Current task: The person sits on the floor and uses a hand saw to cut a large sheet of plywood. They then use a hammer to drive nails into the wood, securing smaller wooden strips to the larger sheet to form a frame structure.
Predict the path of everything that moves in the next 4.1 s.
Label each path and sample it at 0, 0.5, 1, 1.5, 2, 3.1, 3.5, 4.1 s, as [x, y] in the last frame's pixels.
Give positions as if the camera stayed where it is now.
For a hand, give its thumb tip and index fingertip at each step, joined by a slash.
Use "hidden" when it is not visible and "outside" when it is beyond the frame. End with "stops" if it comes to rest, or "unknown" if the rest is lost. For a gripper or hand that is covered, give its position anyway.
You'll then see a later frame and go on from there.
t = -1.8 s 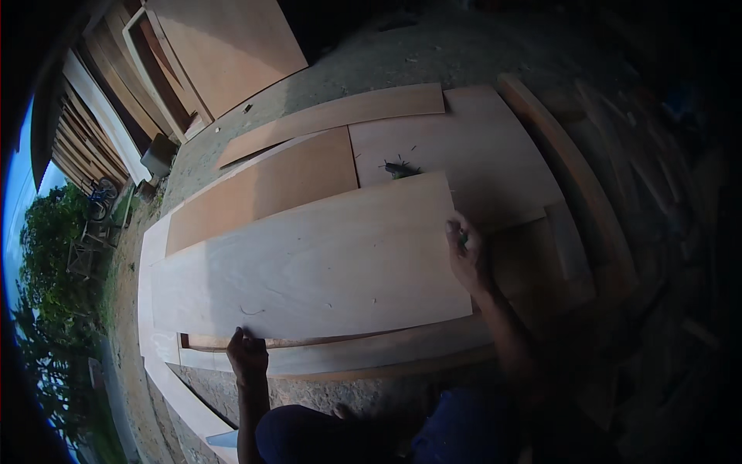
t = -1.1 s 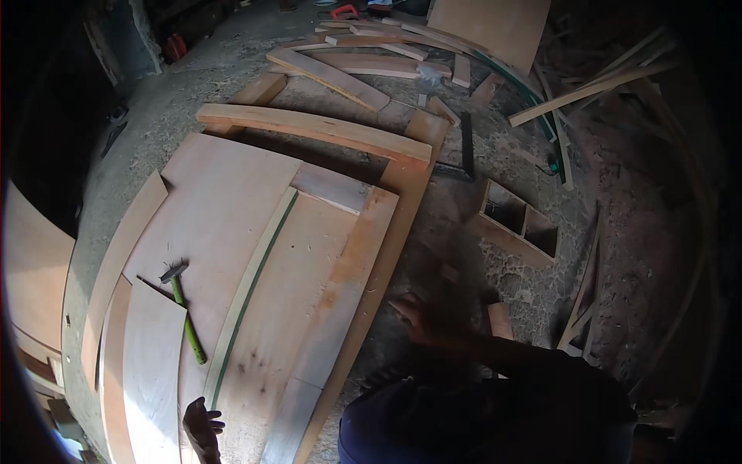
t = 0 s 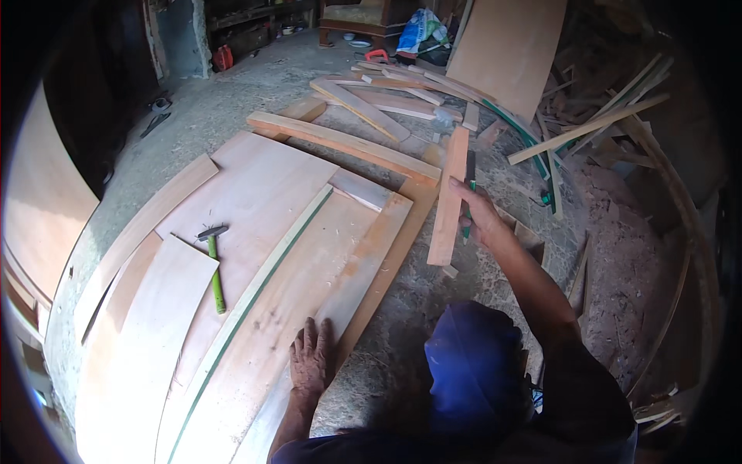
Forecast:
short reddish wood block: [449, 197] [328, 272] [338, 290] [336, 293] [378, 262] [389, 247] [376, 260] [365, 271]
metal try square: [471, 168] [471, 168] [471, 168] [471, 168] [471, 168] [450, 170] [438, 171] [394, 244]
green carpenter pencil: [466, 230] [345, 245] [358, 247] [371, 250] [461, 214] [445, 182] [429, 155] [346, 220]
left hand: [327, 353]/[323, 321] [272, 294]/[281, 303] [296, 286]/[309, 293] [293, 285]/[308, 293] [366, 271]/[349, 249] [413, 250]/[386, 209] [379, 283]/[366, 258] [347, 265]/[321, 239]
right hand: [451, 179]/[452, 192] [345, 294]/[328, 304] [353, 332]/[334, 338] [365, 254]/[357, 236] [461, 215]/[458, 203] [436, 190]/[447, 181] [423, 178]/[427, 172] [340, 239]/[334, 240]

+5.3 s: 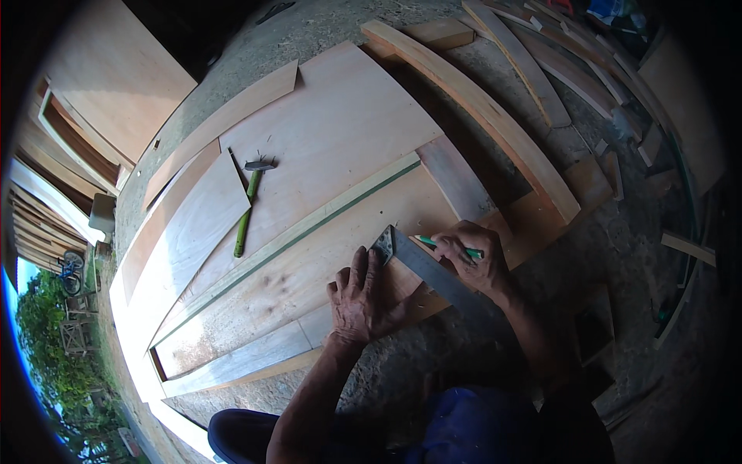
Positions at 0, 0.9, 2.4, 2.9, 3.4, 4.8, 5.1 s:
short reddish wood block: [394, 288] [393, 284] [360, 152] [360, 152] [360, 152] [355, 152] [384, 148]
green carpenter pencil: [450, 246] [462, 301] hidden hidden hidden hidden hidden
hand saw: hidden hidden [215, 455] [225, 442] hidden hidden [654, 68]
left hand: [404, 301]/[371, 251] [408, 302]/[371, 251] [318, 242]/[315, 205] [248, 434]/[246, 444] [212, 402]/[208, 402] [378, 158]/[370, 139] [414, 151]/[405, 140]
right hand: [439, 243]/[442, 242] [464, 296]/[468, 290] [525, 321]/[531, 310] [520, 300]/[526, 284] [494, 314]/[497, 284] [555, 270]/[582, 210] [558, 280]/[583, 231]

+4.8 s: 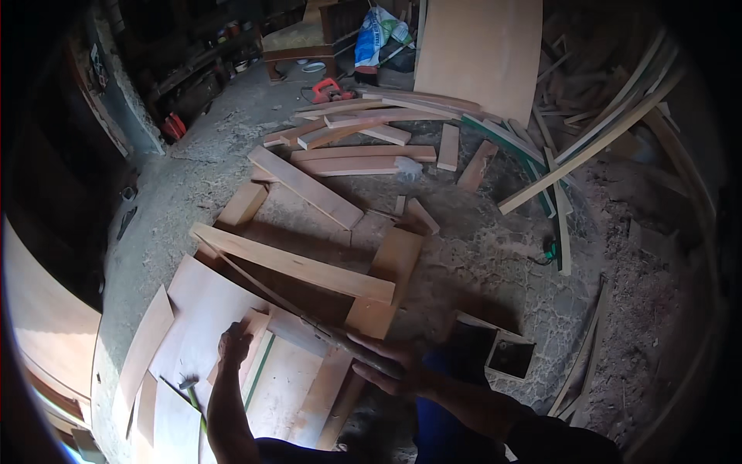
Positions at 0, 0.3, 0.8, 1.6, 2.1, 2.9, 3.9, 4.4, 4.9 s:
short reddish wood block: [239, 345] [254, 332] [264, 334] [271, 333] [263, 335] [266, 333] [280, 341] [274, 346] [274, 346]
hand saw: [299, 313] [269, 318] [286, 341] [283, 317] [271, 314] [249, 295] [281, 314] [268, 305] [268, 304]
left hand: [255, 339]/[243, 327] [273, 321]/[264, 315] [286, 318]/[279, 313] [291, 316]/[281, 308] [281, 313]/[267, 298] [284, 308]/[274, 303] [286, 306]/[271, 301] [280, 305]/[259, 308] [282, 305]/[261, 309]
right hand: [359, 372]/[351, 332] [366, 375]/[362, 341] [402, 397]/[397, 373] [396, 370]/[390, 344] [376, 365]/[373, 336] [355, 350]/[346, 325] [391, 354]/[385, 327] [376, 348]/[366, 320] [374, 349]/[363, 325]

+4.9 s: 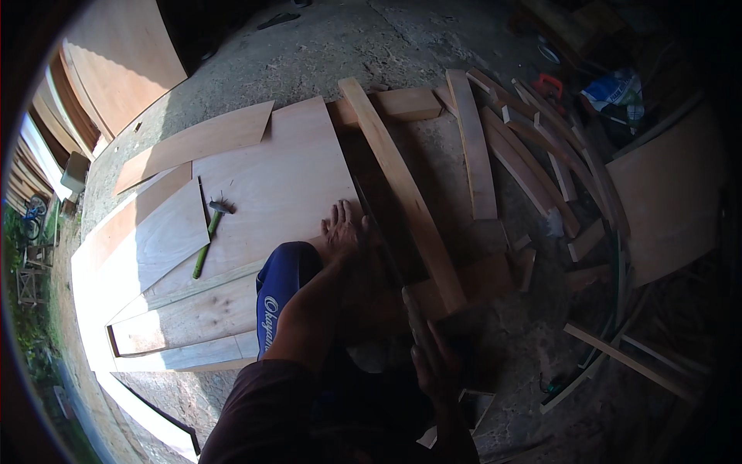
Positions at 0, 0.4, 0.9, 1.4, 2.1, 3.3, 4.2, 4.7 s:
hand saw: [388, 255] [390, 266] [391, 270] [395, 274] [388, 229] [394, 284] [384, 249] [390, 272]
right hand: [416, 350]/[428, 325] [423, 365]/[432, 346] [424, 363]/[430, 339] [425, 361]/[430, 330] [410, 320]/[416, 294] [421, 364]/[426, 336] [412, 328]/[414, 301] [417, 354]/[424, 324]

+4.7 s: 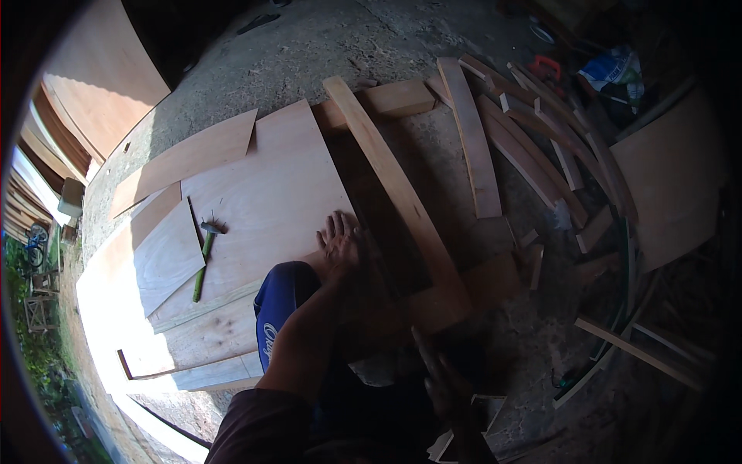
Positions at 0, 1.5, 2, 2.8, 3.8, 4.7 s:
hand saw: [392, 288] [395, 308] [400, 305] [379, 250] [384, 275] [372, 243]
right hand: [424, 370]/[430, 341] [433, 393]/[433, 367] [430, 397]/[433, 368] [407, 340]/[413, 312] [415, 363]/[421, 332] [395, 318]/[401, 290]

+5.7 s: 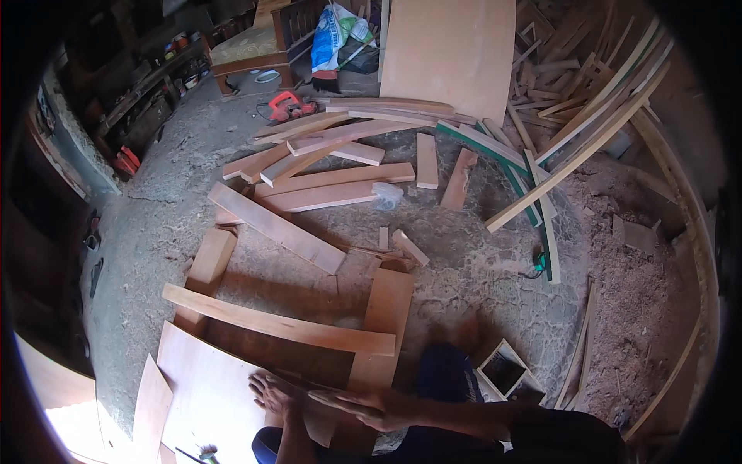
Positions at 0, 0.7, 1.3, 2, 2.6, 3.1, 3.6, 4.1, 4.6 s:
short reddish wood block: [276, 415] [273, 417] [279, 410] [280, 407] [279, 409] [279, 412] [278, 400] [267, 424] outside
hand saw: [304, 389] [330, 398] [299, 382] [320, 394] [305, 338] [315, 335] stops
left hand: [268, 380]/[252, 375] [271, 380]/[257, 376] [273, 372]/[255, 371] [274, 368]/[254, 369] [272, 365]/[256, 364] [271, 365]/[260, 364] [295, 370]/[263, 355] [295, 447]/[273, 433] outside
right hand: [363, 415]/[335, 391] [410, 425]/[384, 401] [377, 412]/[355, 392] [397, 411]/[379, 394] [395, 370]/[370, 373] [409, 379]/[390, 375] [471, 402]/[473, 396] [470, 401]/[472, 388] [456, 399]/[446, 389]

